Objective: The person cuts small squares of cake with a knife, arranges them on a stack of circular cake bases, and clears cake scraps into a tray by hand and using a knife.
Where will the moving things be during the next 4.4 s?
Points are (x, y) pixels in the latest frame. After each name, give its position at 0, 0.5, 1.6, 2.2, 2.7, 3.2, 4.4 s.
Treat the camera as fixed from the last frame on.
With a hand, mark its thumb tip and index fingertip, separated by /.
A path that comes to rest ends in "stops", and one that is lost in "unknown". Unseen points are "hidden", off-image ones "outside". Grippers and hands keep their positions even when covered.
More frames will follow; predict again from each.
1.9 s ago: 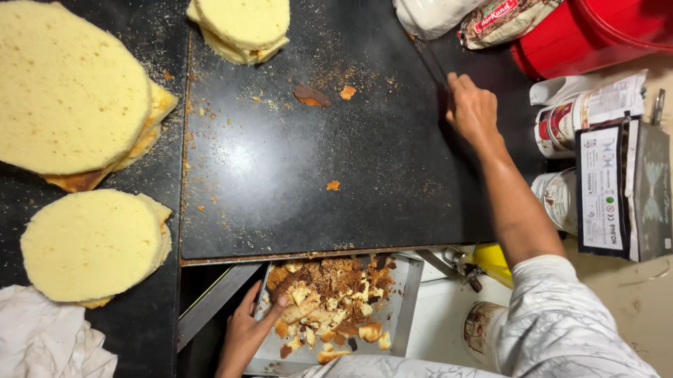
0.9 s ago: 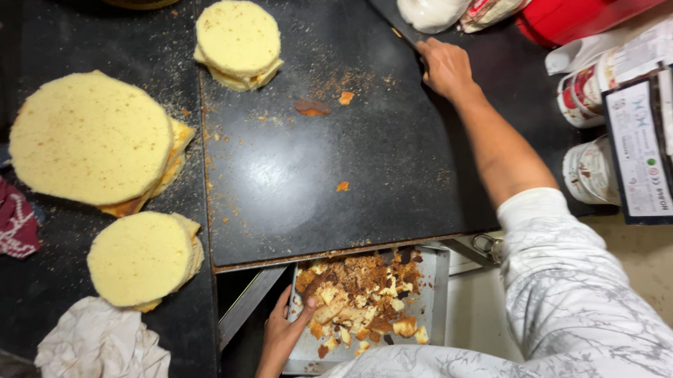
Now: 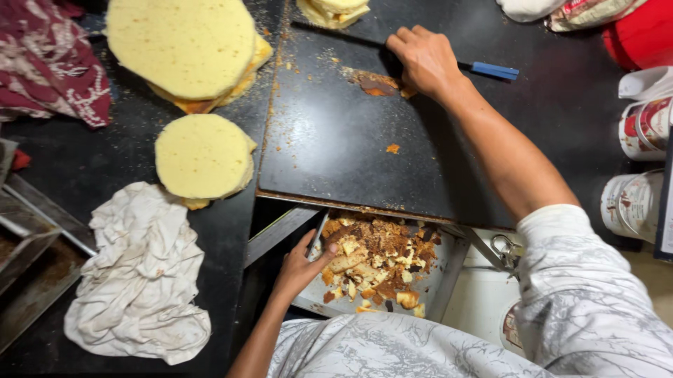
long knife with blue handle: (387, 47) (356, 86) (529, 123) (530, 250) (456, 221) hidden (509, 129)
metal tray of cake scraps: (379, 268) (380, 261) (383, 266) (385, 266) (371, 265) (369, 258) (369, 266)
loose cake scraps and crumbs: (379, 84) hidden (433, 130) hidden hidden hidden hidden
left hand: (336, 249)/(311, 231) (338, 246)/(315, 228) (331, 248)/(313, 235) (316, 248)/(317, 237) (311, 257)/(305, 248) (306, 269)/(293, 262) (319, 269)/(300, 255)
right hand: (407, 61)/(397, 46) (378, 82)/(367, 75) (508, 105)/(502, 89) (511, 217)/(506, 194) (427, 200)/(410, 188) (478, 166)/(475, 154) (360, 188)/(356, 194)

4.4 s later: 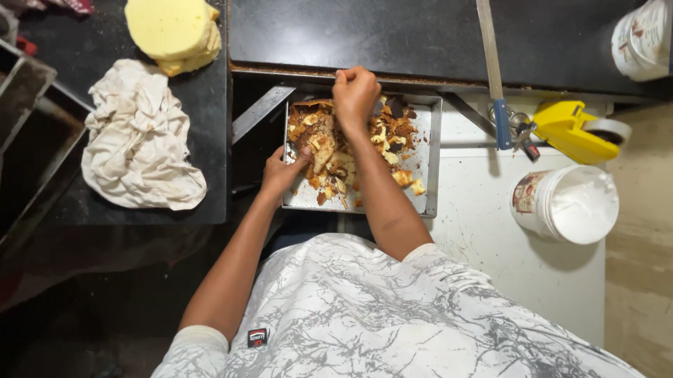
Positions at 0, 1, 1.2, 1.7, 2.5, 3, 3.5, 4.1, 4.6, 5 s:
long knife with blue handle: (491, 58) (491, 58) (491, 58) (491, 58) (491, 58) (491, 58) (491, 58) (491, 58) (491, 58) outside
metal tray of cake scraps: (363, 153) (371, 157) (367, 80) outside outside hidden hidden hidden hidden hidden
left hand: (312, 152)/(300, 153) (309, 143)/(295, 131) (260, 81)/(261, 67) outside outside outside outside outside outside outside
right hand: (341, 75)/(338, 81) (415, 153)/(436, 135) (458, 131)/(521, 83) (463, 91)/(507, 68) outside outside (220, 22)/outside outside (480, 6)/(485, 14) outside

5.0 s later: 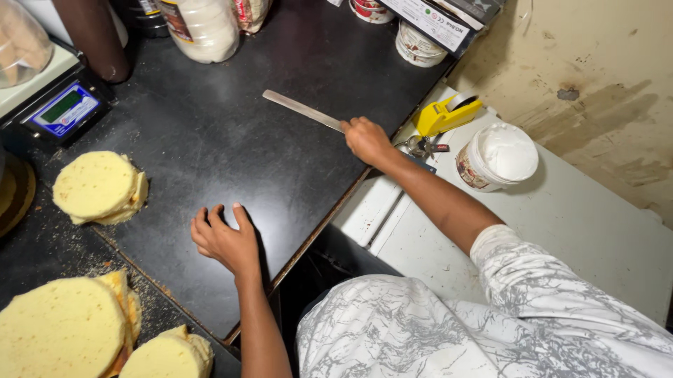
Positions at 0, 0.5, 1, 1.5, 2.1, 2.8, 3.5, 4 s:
long knife with blue handle: (345, 128) hidden hidden hidden (276, 187) (259, 337) outside outside
left hand: (238, 206)/(221, 208) (240, 203)/(220, 207) (209, 231)/(194, 233) (187, 278)/(170, 282) (260, 269)/(253, 255) outside outside outside/(215, 374)
right hand: (350, 138)/(344, 126) (394, 89)/(389, 73) (291, 217)/(295, 219) (356, 54)/(352, 50) (278, 187)/(272, 180) (260, 347)/(262, 355) (317, 300)/(309, 298) outside

